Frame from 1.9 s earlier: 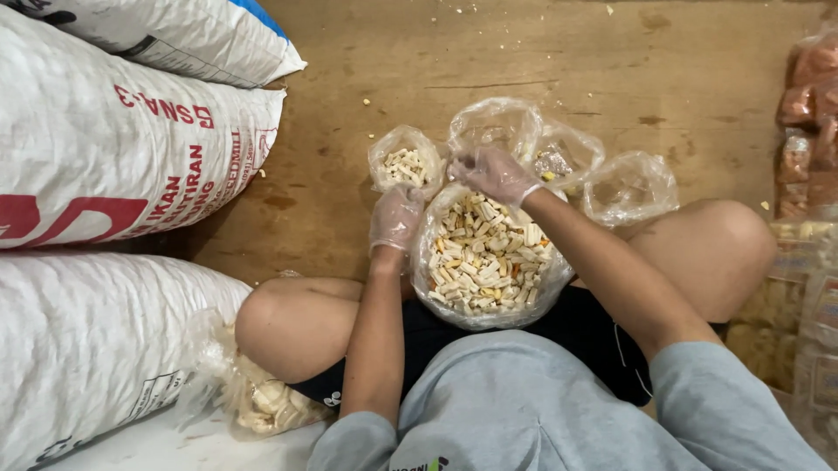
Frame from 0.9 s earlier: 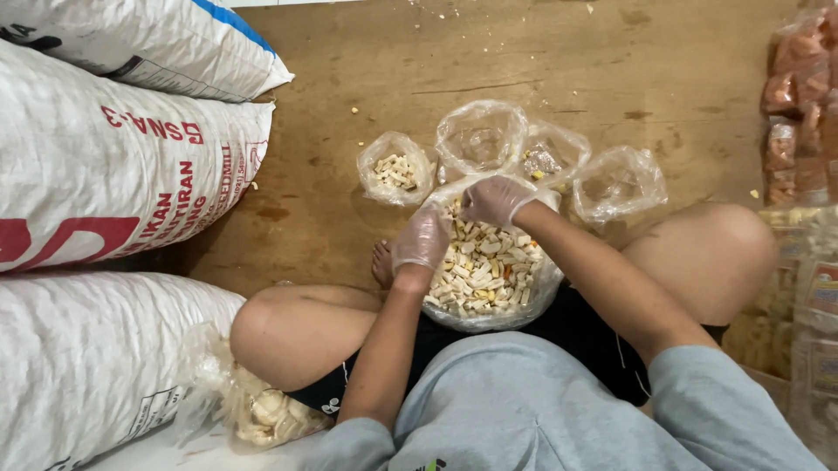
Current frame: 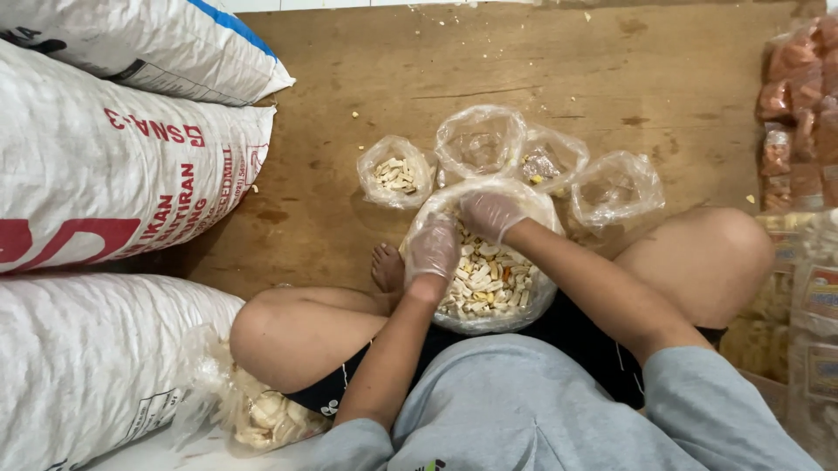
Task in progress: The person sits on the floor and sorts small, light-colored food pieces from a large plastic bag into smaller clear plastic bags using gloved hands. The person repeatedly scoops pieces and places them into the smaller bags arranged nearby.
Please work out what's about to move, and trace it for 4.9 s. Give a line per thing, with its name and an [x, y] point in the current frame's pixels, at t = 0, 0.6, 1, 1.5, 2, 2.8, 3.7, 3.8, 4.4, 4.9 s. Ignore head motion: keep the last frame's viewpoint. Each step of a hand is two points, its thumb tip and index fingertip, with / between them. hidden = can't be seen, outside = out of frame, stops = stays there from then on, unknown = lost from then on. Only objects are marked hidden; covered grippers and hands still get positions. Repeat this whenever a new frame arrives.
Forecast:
left hand: [452, 235]/[448, 240] [438, 212]/[433, 199] [443, 216]/[433, 221] [456, 238]/[453, 238] [442, 240]/[446, 251] [401, 180]/[395, 185] [479, 252]/[478, 253] [476, 252]/[477, 254] [473, 232]/[474, 236] [467, 216]/[462, 223]
right hand: [463, 218]/[471, 214] [434, 210]/[428, 188] [445, 216]/[450, 207] [460, 215]/[467, 215] [467, 215]/[476, 216] [414, 183]/[403, 166] [510, 241]/[521, 240] [515, 246]/[524, 240] [506, 230]/[504, 220] [502, 234]/[499, 225]

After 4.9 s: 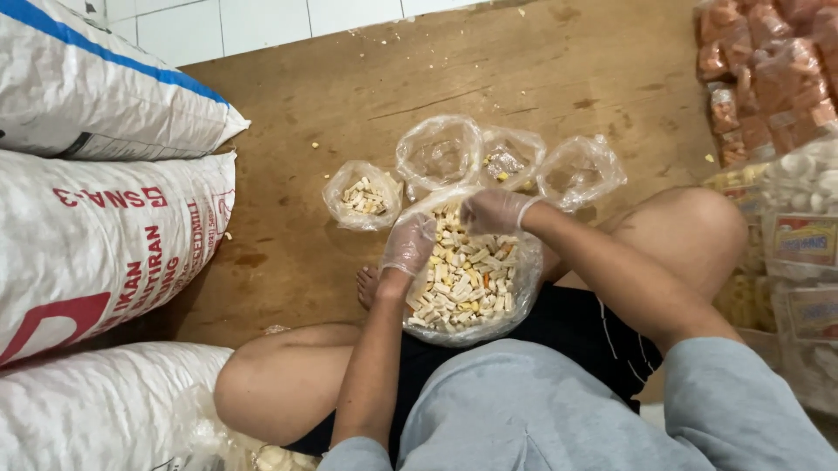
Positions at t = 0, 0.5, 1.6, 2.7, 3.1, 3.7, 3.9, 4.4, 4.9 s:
small cream-colored food piece: [463, 212] [449, 203] [387, 188] hidden hidden hidden hidden hidden hidden
small cream-colored food piece: hidden hidden hidden hidden [443, 209] [423, 208] [374, 193] hidden hidden
left hand: [435, 228]/[432, 235] [443, 234]/[436, 241] [402, 204]/[390, 213] [467, 260]/[464, 254] [455, 265]/[448, 244] [439, 220]/[424, 226] [399, 206]/[371, 197] [442, 269]/[437, 265] [447, 242]/[437, 244]
right hand: [472, 239]/[468, 231] [452, 196]/[449, 180] [447, 204]/[447, 201] [452, 224]/[457, 214] [440, 220]/[443, 206] [437, 208]/[440, 201] [439, 218]/[442, 205] [460, 259]/[469, 244] [449, 226]/[442, 215]

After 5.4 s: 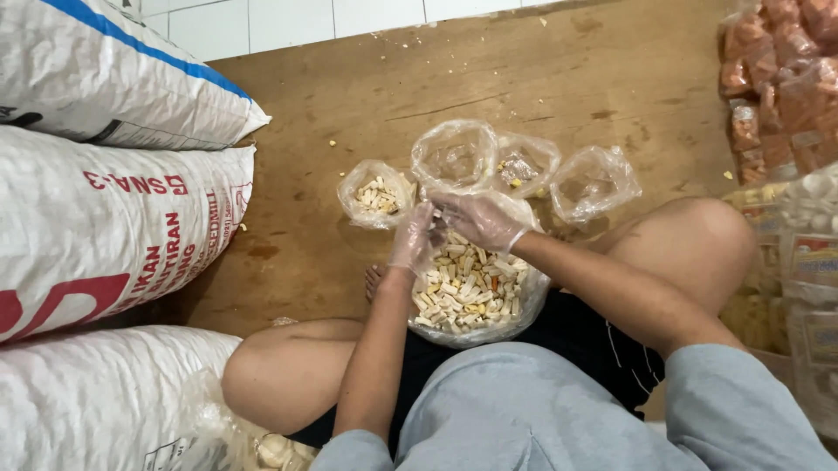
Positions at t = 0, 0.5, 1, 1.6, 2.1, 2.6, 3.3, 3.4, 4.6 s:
small cream-colored food piece: hidden hidden hidden [453, 221] [447, 195] [438, 218] [381, 198] hidden hidden
left hand: [430, 204]/[436, 209] [404, 202]/[392, 199] [459, 254]/[448, 253] [460, 248]/[459, 250] [443, 204]/[438, 199] [432, 204]/[427, 207] [374, 188]/[366, 184] [378, 190]/[372, 187] [456, 255]/[448, 252]
right hand: [447, 222]/[430, 203] [455, 270]/[462, 240] [468, 226]/[473, 228] [461, 228]/[456, 220] [454, 195]/[449, 183] [435, 223]/[434, 206] [442, 225]/[439, 210] [445, 237]/[439, 223] [460, 238]/[466, 235]

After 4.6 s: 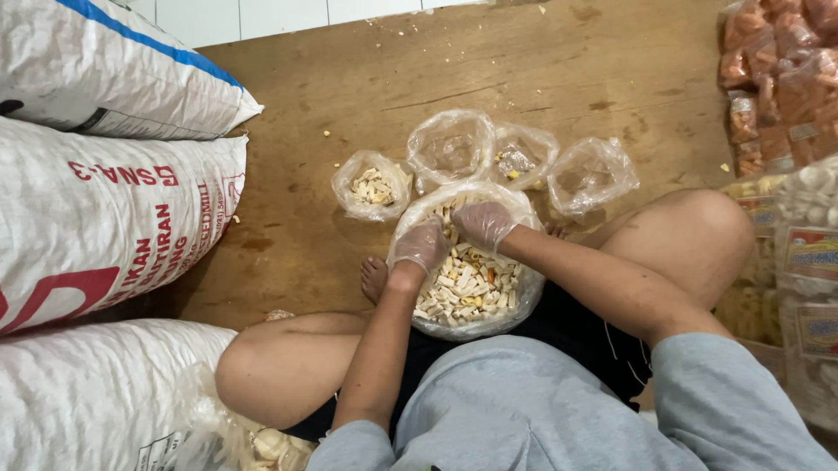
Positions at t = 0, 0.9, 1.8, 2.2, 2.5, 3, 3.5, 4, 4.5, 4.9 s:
left hand: [453, 247]/[445, 244] [420, 251]/[420, 249] [440, 246]/[433, 243] [437, 251]/[432, 254] [431, 246]/[422, 243] [452, 257]/[442, 255] [456, 279]/[451, 266] [446, 241]/[440, 238] [439, 223]/[444, 213] [436, 225]/[440, 221]
right hand: [457, 230]/[464, 227] [490, 221]/[490, 214] [465, 227]/[476, 222] [469, 215]/[484, 212] [470, 214]/[479, 209] [467, 232]/[476, 214] [478, 251]/[483, 247] [460, 226]/[462, 221] [465, 201]/[460, 191] [469, 199]/[464, 192]

